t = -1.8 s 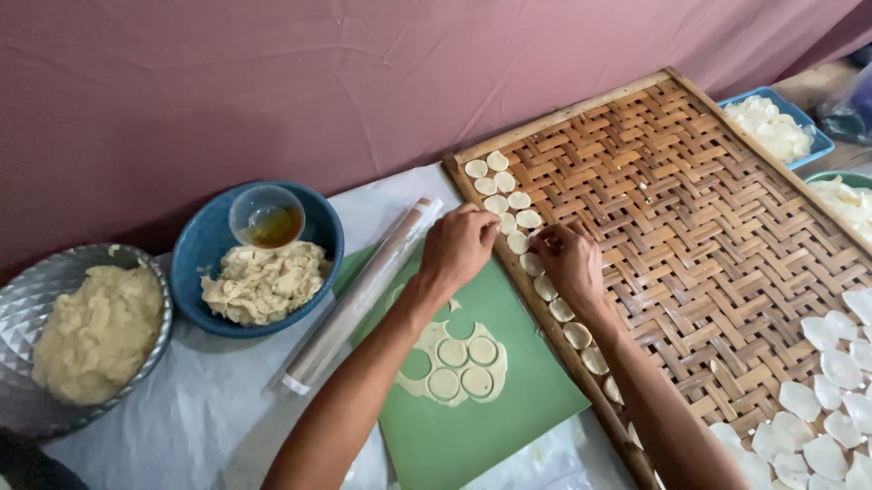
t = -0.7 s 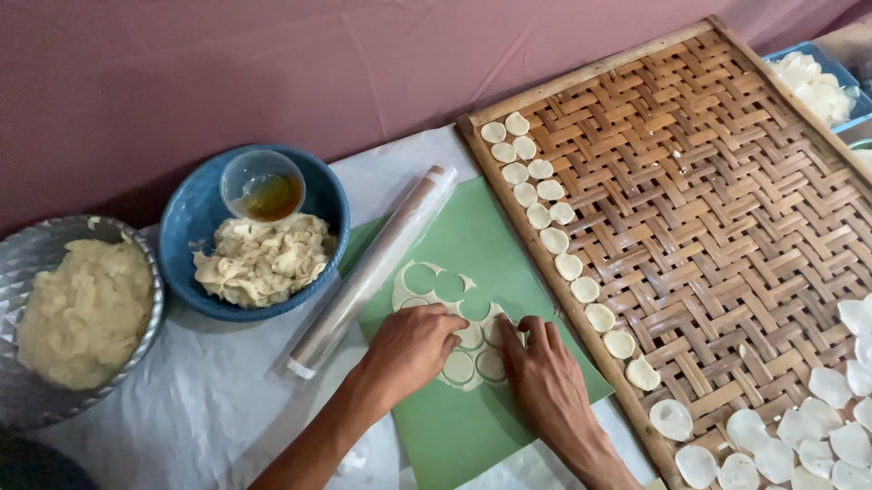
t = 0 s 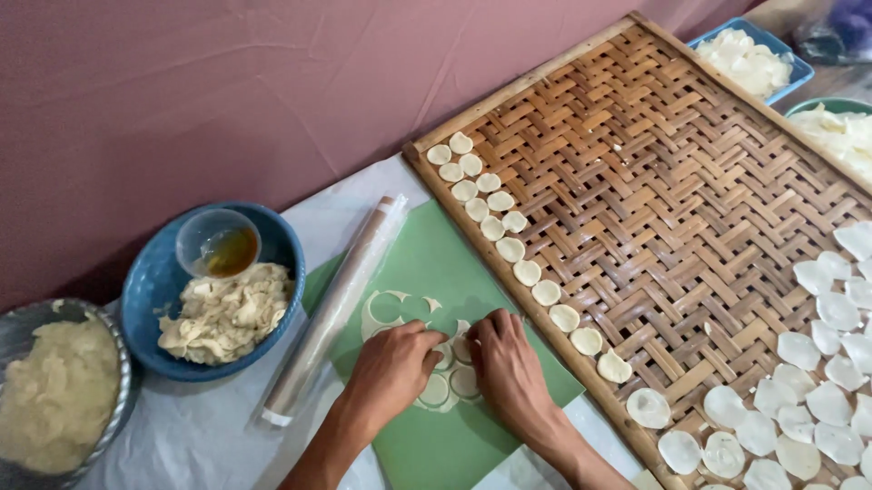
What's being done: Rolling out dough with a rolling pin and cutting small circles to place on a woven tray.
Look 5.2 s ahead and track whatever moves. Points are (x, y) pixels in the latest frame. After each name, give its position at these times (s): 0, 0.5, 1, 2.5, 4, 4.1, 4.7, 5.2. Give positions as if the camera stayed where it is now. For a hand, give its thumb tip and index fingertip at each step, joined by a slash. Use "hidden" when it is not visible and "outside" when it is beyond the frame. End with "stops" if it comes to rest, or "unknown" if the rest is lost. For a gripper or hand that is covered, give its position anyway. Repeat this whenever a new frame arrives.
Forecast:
small dough circle: (463, 348) (467, 344) (494, 338) hidden (535, 245) stops
small dough circle: (441, 355) (441, 355) (441, 355) (441, 355) (427, 362) (429, 362) (460, 356) (561, 269)
left hand: (432, 358)/(440, 341) (445, 354)/(461, 330) (485, 356)/(476, 348) (488, 274)/(491, 264) (418, 396)/(404, 387) (417, 396)/(405, 389) (450, 362)/(449, 354) (549, 268)/(551, 266)
right hand: (472, 342)/(476, 336) (465, 359)/(471, 352) (491, 341)/(490, 319) (517, 290)/(522, 272) (441, 383)/(440, 370) (445, 379)/(443, 366) (469, 364)/(473, 341) (565, 266)/(566, 254)

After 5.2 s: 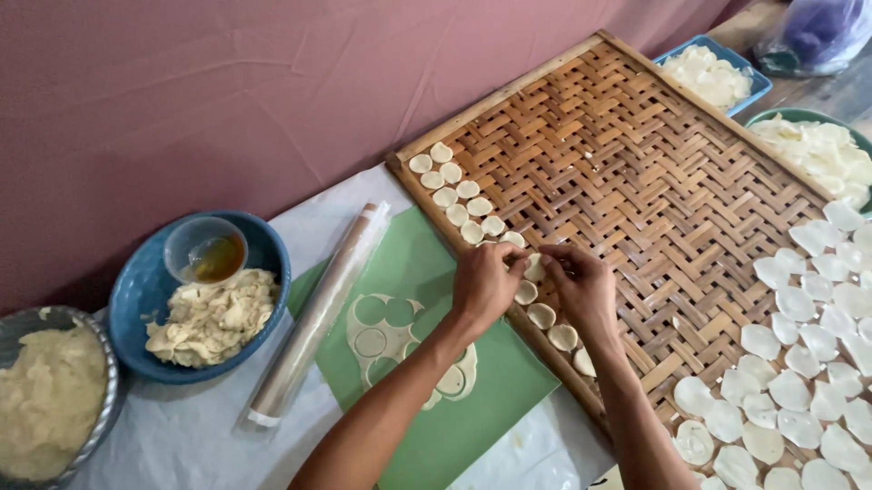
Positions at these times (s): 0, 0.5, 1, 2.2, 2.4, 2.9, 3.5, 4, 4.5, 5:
small dough circle: (415, 394) (415, 394) (415, 394) (403, 400) (402, 406) (514, 303) (548, 283) (543, 290) stops
left hand: (523, 265)/(525, 263) (517, 260)/(518, 260) (418, 319)/(420, 310) (378, 425)/(380, 402) (393, 431)/(394, 385) (502, 310)/(505, 304) (534, 277)/(536, 280) (475, 266)/(478, 261) (357, 412)/(361, 391) (352, 406)/(348, 379)
right hand: (539, 263)/(539, 251) (533, 263)/(536, 255) (470, 363)/(468, 351) (413, 407)/(411, 400) (413, 409)/(404, 391) (519, 309)/(516, 302) (557, 287)/(558, 275) (527, 306)/(534, 291) (444, 378)/(435, 359) (393, 370)/(390, 342)

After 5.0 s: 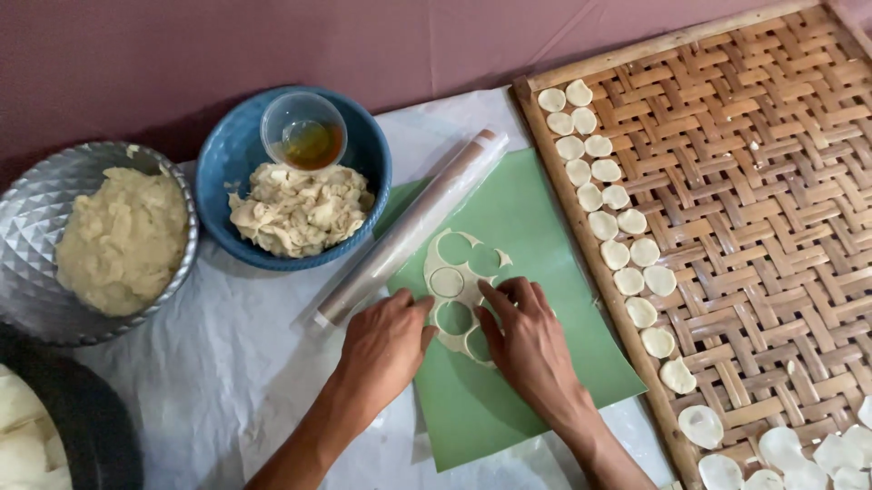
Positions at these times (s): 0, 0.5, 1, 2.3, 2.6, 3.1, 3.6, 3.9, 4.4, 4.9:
small dough circle: (446, 282) (446, 282) (446, 282) (446, 282) (447, 283) (444, 294) (544, 264) (652, 241) (694, 302) (673, 301)
left hand: (424, 331)/(426, 304) (422, 341)/(420, 322) (423, 334)/(424, 314) (421, 340)/(428, 301) (420, 341)/(429, 303) (418, 344)/(431, 307) (532, 280)/(542, 257) (657, 257)/(654, 225) (695, 297)/(689, 296) (668, 301)/(667, 294)
right hand: (480, 311)/(482, 282) (456, 313)/(460, 275) (459, 289)/(453, 261) (457, 292)/(465, 266) (457, 286)/(462, 277) (459, 298)/(463, 291) (563, 261)/(563, 249) (669, 242)/(663, 227) (712, 296)/(711, 285) (685, 310)/(688, 300)

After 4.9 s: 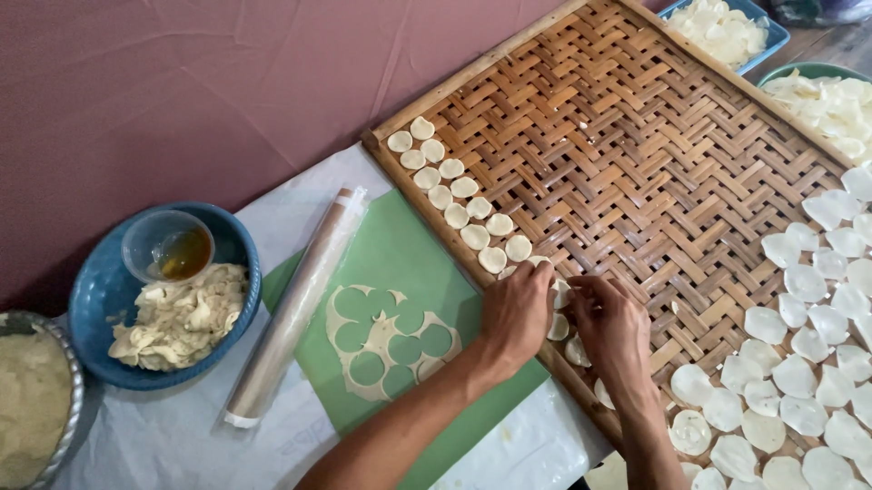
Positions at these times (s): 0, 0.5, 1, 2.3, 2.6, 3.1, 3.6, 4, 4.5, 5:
small dough circle: (429, 369) (429, 369) (429, 369) (429, 369) (422, 388) (447, 379) (579, 319) (583, 313) (569, 323) (561, 335)
left hand: (552, 294)/(550, 288) (440, 301)/(440, 293) (393, 408)/(403, 373) (368, 410)/(373, 387) (407, 454)/(409, 434) (411, 409)/(402, 399) (568, 317)/(566, 309) (570, 310)/(566, 309) (534, 317)/(544, 324) (313, 423)/(314, 399)
right hand: (571, 298)/(571, 286) (494, 336)/(492, 326) (440, 387)/(423, 357) (430, 385)/(423, 355) (423, 390)/(423, 379) (457, 378)/(455, 367) (592, 322)/(592, 300) (588, 316)/(594, 311) (582, 323)/(587, 316) (451, 358)/(462, 327)

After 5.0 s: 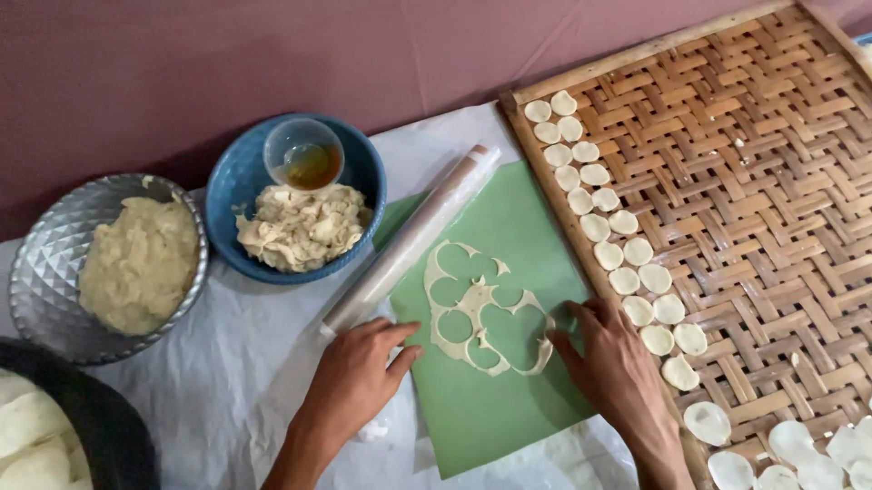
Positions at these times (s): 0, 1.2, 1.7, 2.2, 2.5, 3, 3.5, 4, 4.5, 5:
small translucent round cutter: (371, 427) (431, 335) (548, 368) (481, 348) (449, 333) (457, 346) (450, 358) (490, 366) (522, 344) (542, 296)
dough sheet with round cutouts: (476, 299) (476, 299) (476, 299) (467, 292) (469, 286) (471, 286) (462, 287) stops
left hand: (414, 355)/(416, 333) (453, 352)/(426, 317) (497, 438)/(486, 412) (452, 411)/(445, 390) (448, 397)/(425, 349) (452, 397)/(421, 342) (450, 402)/(415, 339) (452, 398)/(412, 330) (452, 398)/(403, 321) (455, 395)/(399, 307)
right hand: (553, 334)/(567, 307) (505, 353)/(508, 319) (534, 387)/(554, 351) (480, 368)/(485, 332) (451, 352)/(455, 320) (456, 366)/(461, 334) (447, 383)/(453, 352) (480, 386)/(495, 355) (512, 359)/(534, 329) (536, 308)/(556, 282)

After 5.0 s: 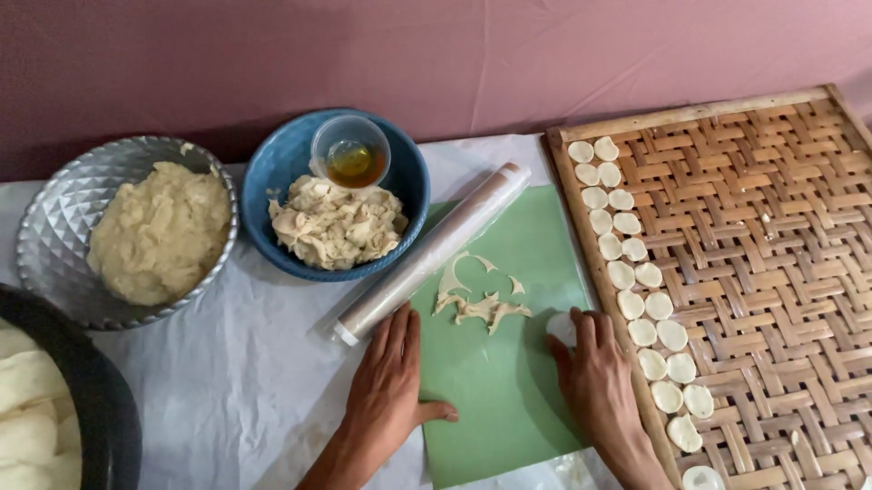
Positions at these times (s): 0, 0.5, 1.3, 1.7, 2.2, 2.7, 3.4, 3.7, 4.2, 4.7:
small translucent round cutter: (563, 329) (502, 280) (467, 248) (453, 290) (513, 244) (529, 243) stops
dough sheet with round cutouts: (486, 306) (473, 304) (466, 305) (461, 313) (473, 315) stops
small lump of dough: hidden hidden hidden hidden hidden hidden hidden hidden (422, 190) (414, 206)
left hand: (459, 419)/(415, 321) (471, 383)/(426, 298) (469, 381)/(425, 301) (469, 380)/(423, 299) (453, 373)/(431, 300) (350, 256)/(347, 213) (360, 253)/(345, 217) (343, 254)/(341, 219) (355, 244)/(348, 216) (409, 233)/(406, 187)
right hand: (553, 340)/(575, 317) (500, 298)/(508, 267) (474, 264)/(464, 229) (467, 307)/(446, 274) (493, 245)/(515, 202) (370, 232)/(364, 231) (377, 252)/(356, 220) (379, 234)/(373, 228) (424, 187)/(423, 161) (398, 212)/(399, 191)

